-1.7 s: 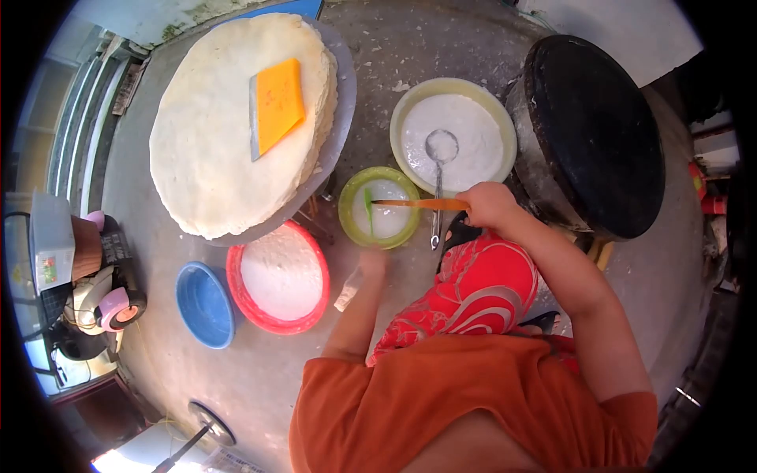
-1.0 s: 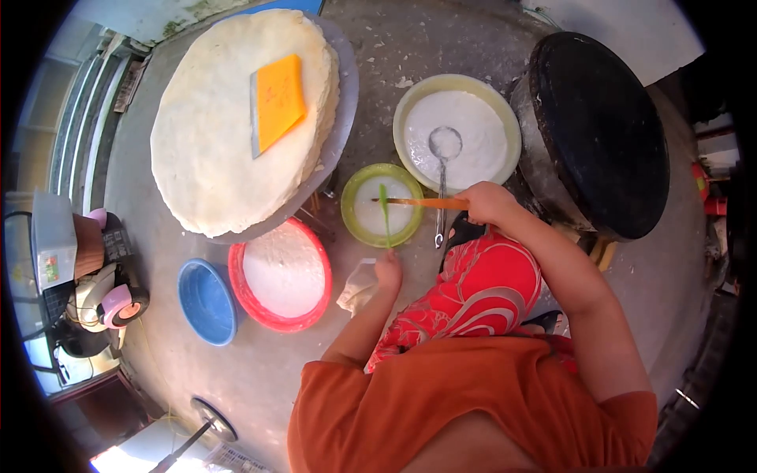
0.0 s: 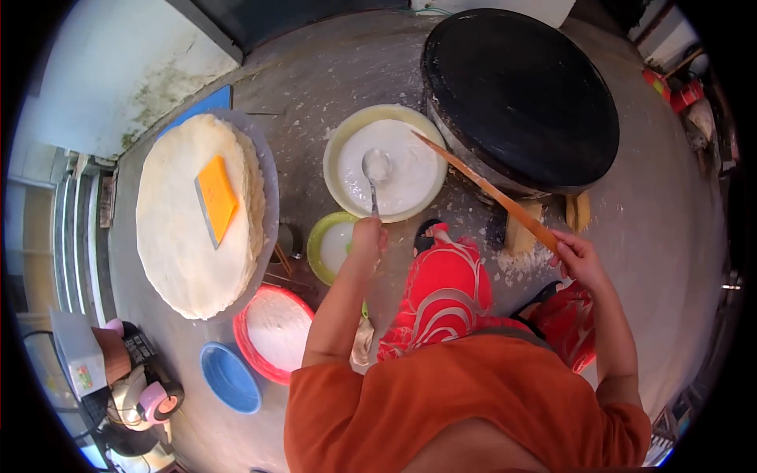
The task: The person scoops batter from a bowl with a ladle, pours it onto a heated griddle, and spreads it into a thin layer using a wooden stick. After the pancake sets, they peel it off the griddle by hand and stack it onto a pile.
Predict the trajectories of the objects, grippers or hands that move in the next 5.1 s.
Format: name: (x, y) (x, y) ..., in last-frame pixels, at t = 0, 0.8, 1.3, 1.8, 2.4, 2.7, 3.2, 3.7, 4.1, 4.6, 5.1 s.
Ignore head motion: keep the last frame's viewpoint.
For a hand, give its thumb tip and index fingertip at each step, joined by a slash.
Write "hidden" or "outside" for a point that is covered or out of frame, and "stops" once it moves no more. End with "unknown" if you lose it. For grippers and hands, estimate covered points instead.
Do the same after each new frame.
long wooden spreading stick: (494, 193) (513, 199) (514, 202) (520, 194) (520, 198) (512, 185) (518, 173) (528, 186) (539, 183) (554, 159) (543, 104)
metal ladle: (374, 196) (382, 198) (364, 200) (393, 190) (383, 203) (406, 196) (366, 184) (394, 198) (369, 216) (403, 87) (467, 75)
left hand: (375, 214)/(384, 220) (371, 224)/(368, 225) (367, 225)/(364, 229) (380, 216)/(378, 220) (377, 226)/(373, 231) (391, 211)/(405, 214) (347, 229)/(366, 228) (383, 217)/(397, 218) (361, 245)/(374, 246) (392, 126)/(417, 122) (470, 94)/(475, 95)
right hand: (558, 244)/(549, 232) (571, 261)/(565, 244) (574, 265)/(568, 246) (575, 262)/(571, 241) (573, 263)/(569, 241) (572, 256)/(567, 240) (577, 252)/(567, 244) (565, 263)/(563, 251) (571, 263)/(568, 257) (589, 236)/(589, 215) (577, 160)/(576, 134)

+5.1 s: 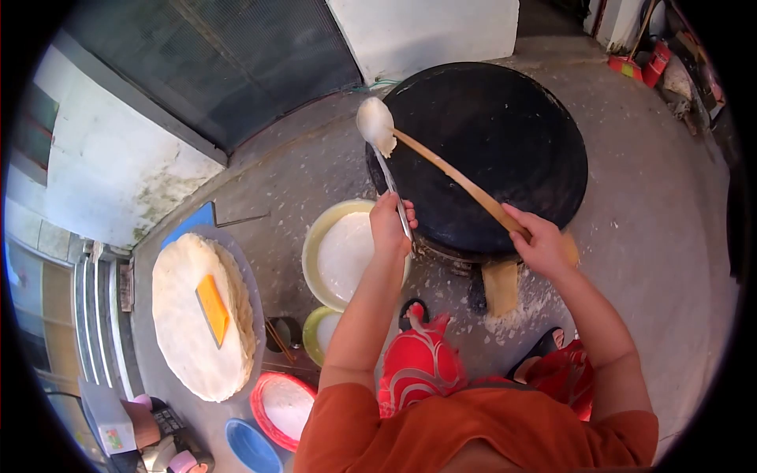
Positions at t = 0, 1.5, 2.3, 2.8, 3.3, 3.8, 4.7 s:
long wooden spreading stick: (466, 184) (455, 161) (443, 150) (452, 127) (460, 127) (477, 115) (496, 120)
metal ladle: (388, 175) (347, 100) (361, 292) (367, 288) stops
left hand: (393, 195)/(399, 195) (343, 120)/(365, 100) (358, 314)/(367, 302) (364, 311)/(372, 300) stops
right hand: (517, 233)/(509, 205) (485, 185)/(469, 166) (474, 182)/(464, 164) (479, 162)/(469, 143) (477, 150)/(473, 134) (492, 151)/(486, 130) (504, 154)/(510, 133)

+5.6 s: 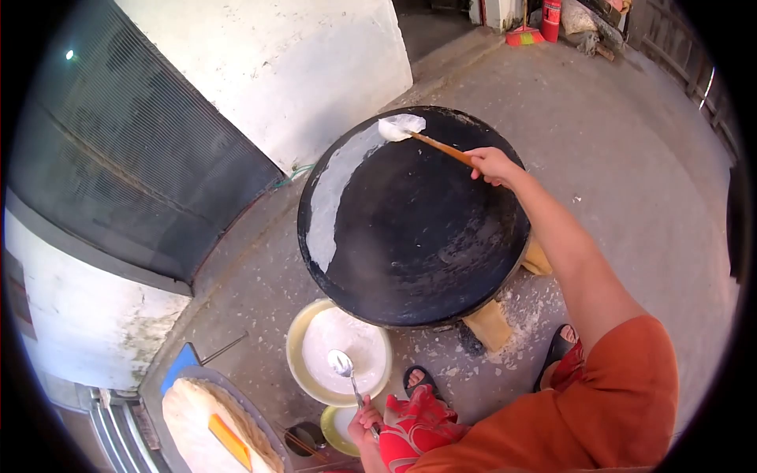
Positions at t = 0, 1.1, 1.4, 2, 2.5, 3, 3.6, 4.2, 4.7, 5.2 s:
long wooden spreading stick: (452, 153) (432, 179) (444, 178) (414, 241) (432, 236) (433, 297) (347, 330) (380, 333) (394, 351) (421, 340)
metal ladle: (355, 389) (333, 409) (345, 409) (342, 408) (341, 410) (337, 419) (332, 421) (328, 429) (327, 430) (335, 429)
left hand: (360, 408)/(365, 397) (342, 432)/(349, 418) (353, 426)/(360, 412) (349, 424)/(357, 413) (349, 425)/(358, 414) (344, 430)/(353, 420) (339, 435)/(351, 424) (334, 441)/(345, 432) (334, 441)/(345, 432) (338, 440)/(352, 431)
right hand: (473, 159)/(462, 152) (446, 194)/(438, 188) (462, 205)/(454, 198) (441, 243)/(430, 239) (465, 254)/(457, 248) (476, 350)/(470, 332) (378, 364)/(370, 336) (393, 371)/(390, 340) (412, 388)/(411, 358) (440, 376)/(432, 349)

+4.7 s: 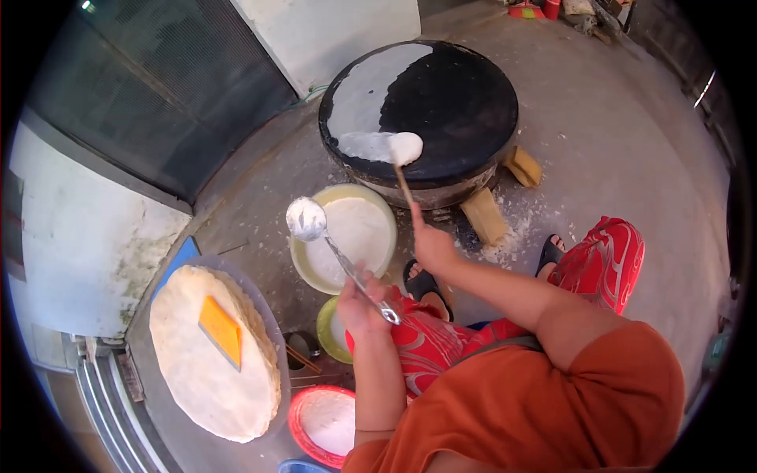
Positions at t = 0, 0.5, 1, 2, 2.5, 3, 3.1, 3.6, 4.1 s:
long wooden spreading stick: (407, 193) (430, 187) (478, 164) (504, 149) (514, 150) (517, 104) (513, 82) (487, 59) (474, 56)
metal ladle: (343, 259) (352, 255) (356, 254) (377, 231) (383, 225) (387, 208) (387, 204) (384, 193) (380, 184)
left hand: (348, 276)/(361, 261) (353, 273)/(369, 257) (358, 270)/(372, 255) (376, 247)/(391, 234) (383, 239)/(396, 227) (389, 225)/(400, 212) (389, 222)/(401, 209) unknown
right hand: (422, 234)/(422, 201) (447, 229)/(440, 196) (493, 208)/(488, 180) (531, 176)/(522, 158) (546, 152)/(535, 134) (544, 116)/(532, 107) (537, 99)/(525, 89) (506, 72)/(492, 63) (500, 67)/(484, 56)

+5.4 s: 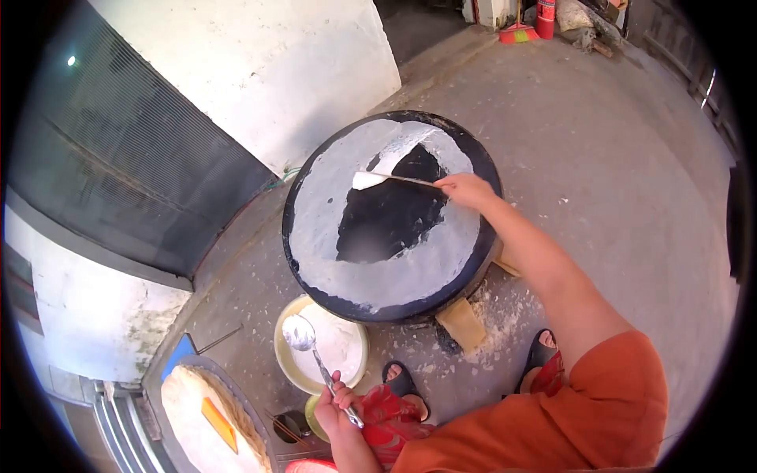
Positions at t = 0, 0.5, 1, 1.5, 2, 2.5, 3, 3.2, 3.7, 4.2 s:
long wooden spreading stick: (423, 183) (412, 182) (406, 217) (418, 217) (412, 231) (406, 272) (425, 234) (438, 210) (439, 222) (484, 181)
metal ladle: (322, 367) (320, 375) (318, 380) (316, 383) (316, 387) (319, 387) (321, 386) (322, 385) stops
left hand: (326, 385)/(335, 374) (323, 392)/(332, 382) (321, 394)/(330, 384) stops
right hand: (449, 186)/(442, 183) (427, 190)/(422, 186) (430, 221)/(422, 217) (433, 229)/(425, 224) (448, 254)/(433, 241) (440, 290)/(427, 273) (452, 251)/(446, 237) (462, 237)/(455, 223) (472, 239)/(466, 229) (494, 195)/(488, 185)

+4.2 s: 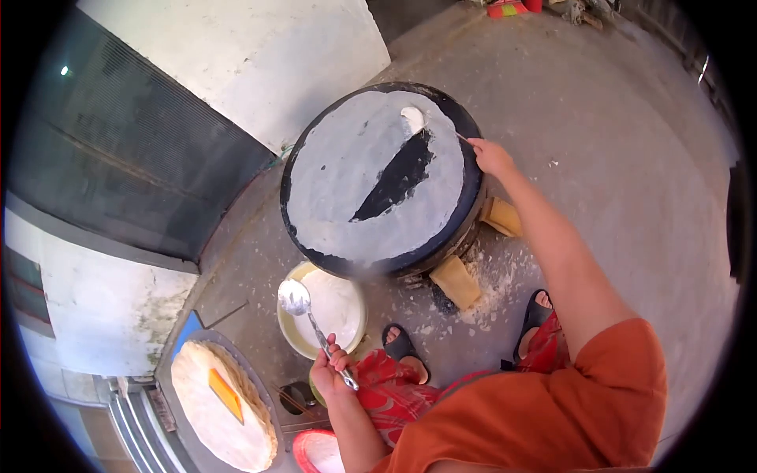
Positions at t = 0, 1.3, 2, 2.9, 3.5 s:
long wooden spreading stick: (464, 138) (414, 220) (427, 223) (427, 234) (456, 276)
right hand: (475, 151)/(469, 143) (441, 222)/(432, 216) (454, 253)/(441, 231) (456, 256)/(441, 237) (446, 251)/(437, 241)

